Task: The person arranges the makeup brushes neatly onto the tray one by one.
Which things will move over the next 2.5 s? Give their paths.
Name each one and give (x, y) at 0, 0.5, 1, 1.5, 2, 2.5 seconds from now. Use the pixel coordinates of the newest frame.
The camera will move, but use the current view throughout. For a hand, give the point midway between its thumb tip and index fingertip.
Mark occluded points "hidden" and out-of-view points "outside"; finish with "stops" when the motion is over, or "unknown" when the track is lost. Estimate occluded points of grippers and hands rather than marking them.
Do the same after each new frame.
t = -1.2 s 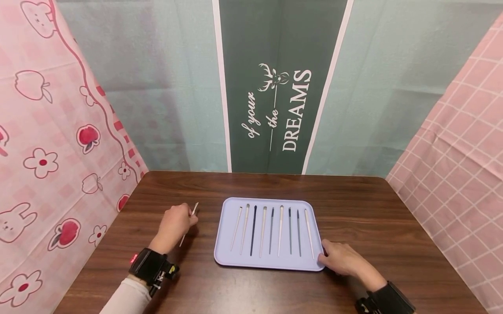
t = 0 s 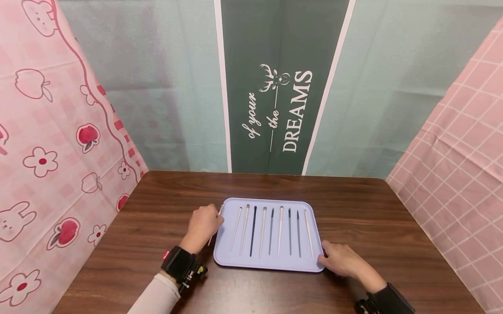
slim pale pink makeup brush: (215, 225) (221, 225) (223, 227) (225, 228) (226, 228) hidden
left hand: (221, 223) (225, 223) (228, 223) stops

